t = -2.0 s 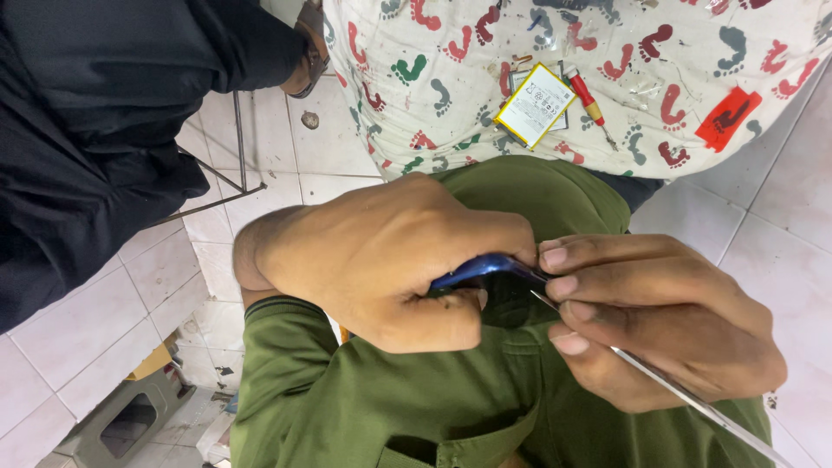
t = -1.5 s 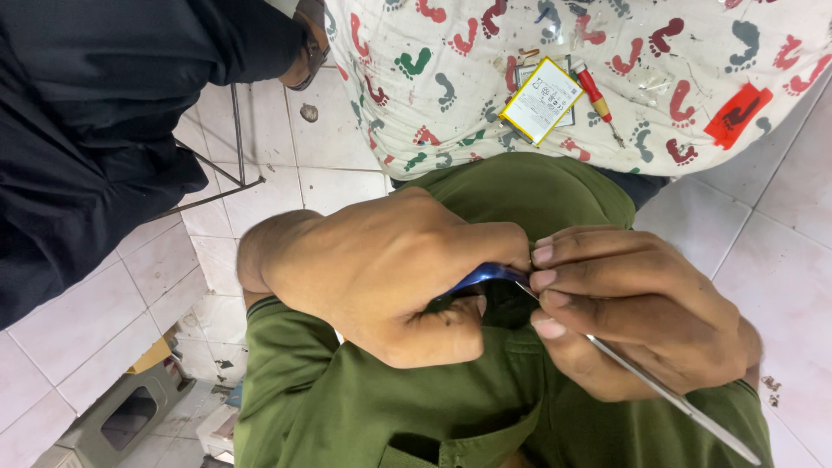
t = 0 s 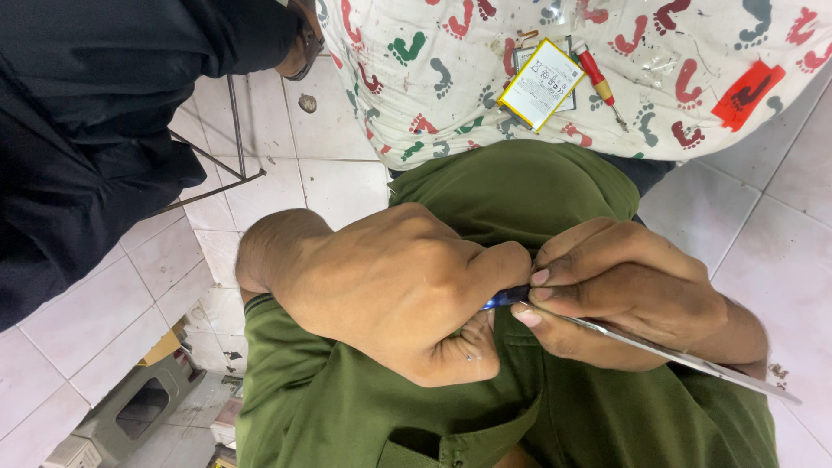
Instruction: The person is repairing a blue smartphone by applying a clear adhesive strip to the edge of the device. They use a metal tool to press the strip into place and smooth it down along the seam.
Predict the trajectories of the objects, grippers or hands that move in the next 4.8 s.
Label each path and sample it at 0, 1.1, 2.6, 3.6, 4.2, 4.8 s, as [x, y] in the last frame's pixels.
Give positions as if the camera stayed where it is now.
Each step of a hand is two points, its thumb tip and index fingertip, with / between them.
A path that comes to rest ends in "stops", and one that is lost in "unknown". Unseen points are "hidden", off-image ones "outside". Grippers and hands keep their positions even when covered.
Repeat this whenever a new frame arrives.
blue smartphone: [504, 299] [503, 298] [465, 223] [493, 221] [507, 219] [508, 219]
thin metal blade tool: [660, 350] [655, 353] [583, 98] stops
clear plastic strip: hidden hidden hidden [723, 359] [686, 176] [712, 184]
left hand: [480, 317]/[481, 288] [471, 311]/[471, 279] [418, 180]/[421, 166] [489, 181]/[468, 166] [528, 175]/[481, 167] [528, 172]/[479, 167]
right hand: [516, 306]/[544, 290] [518, 310]/[540, 288] outside [584, 219]/[645, 236] [566, 171]/[589, 156] [569, 176]/[608, 141]

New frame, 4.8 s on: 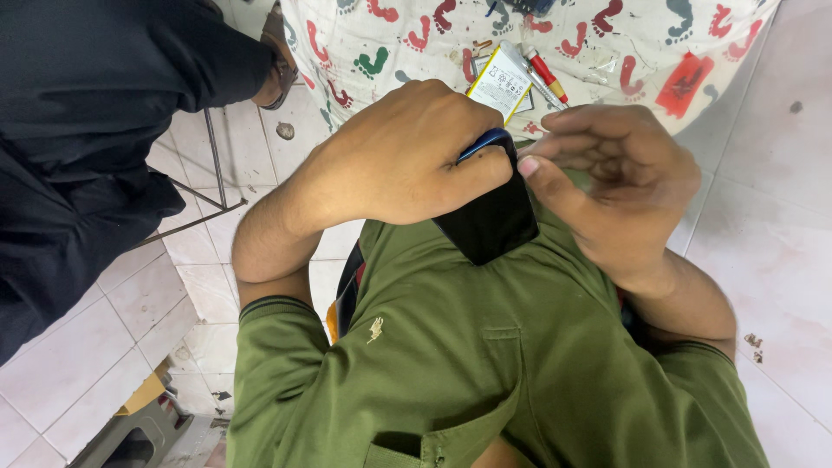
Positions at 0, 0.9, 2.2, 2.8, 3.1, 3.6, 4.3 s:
blue smartphone: [484, 203] [487, 209] [495, 211] stops
clear plastic strip: [657, 153] [720, 176] [718, 204] [671, 233] [627, 225] [724, 183] [621, 176]
left hand: [497, 157]/[453, 158] [511, 164]/[463, 167] [526, 160]/[485, 169] [524, 155]/[484, 165] [521, 156]/[483, 165] [540, 161]/[493, 167] [527, 159]/[485, 167]
right hand: [535, 161]/[565, 126] [531, 157]/[575, 110] [552, 155]/[565, 151] [551, 150]/[563, 147] [537, 173]/[556, 172] [557, 155]/[564, 148] [550, 192]/[561, 173]

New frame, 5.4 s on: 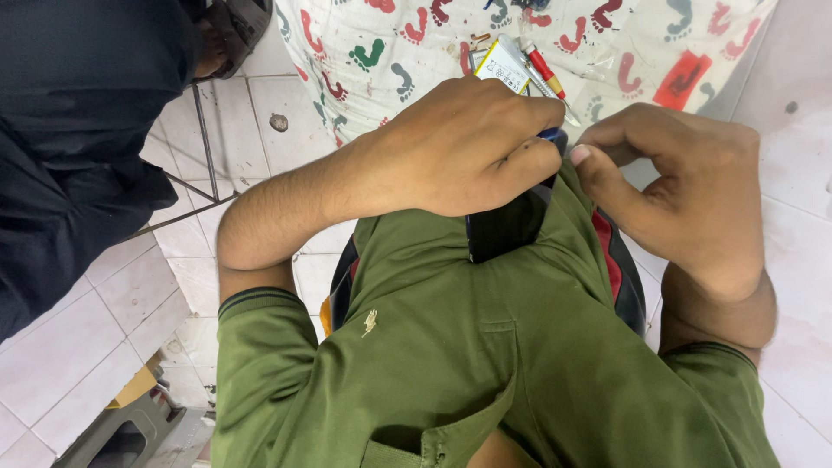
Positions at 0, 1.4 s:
blue smartphone: [511, 203] [496, 186]
left hand: [545, 148]/[523, 150] [484, 92]/[536, 110]
right hand: [579, 147]/[590, 142] [622, 62]/[633, 63]

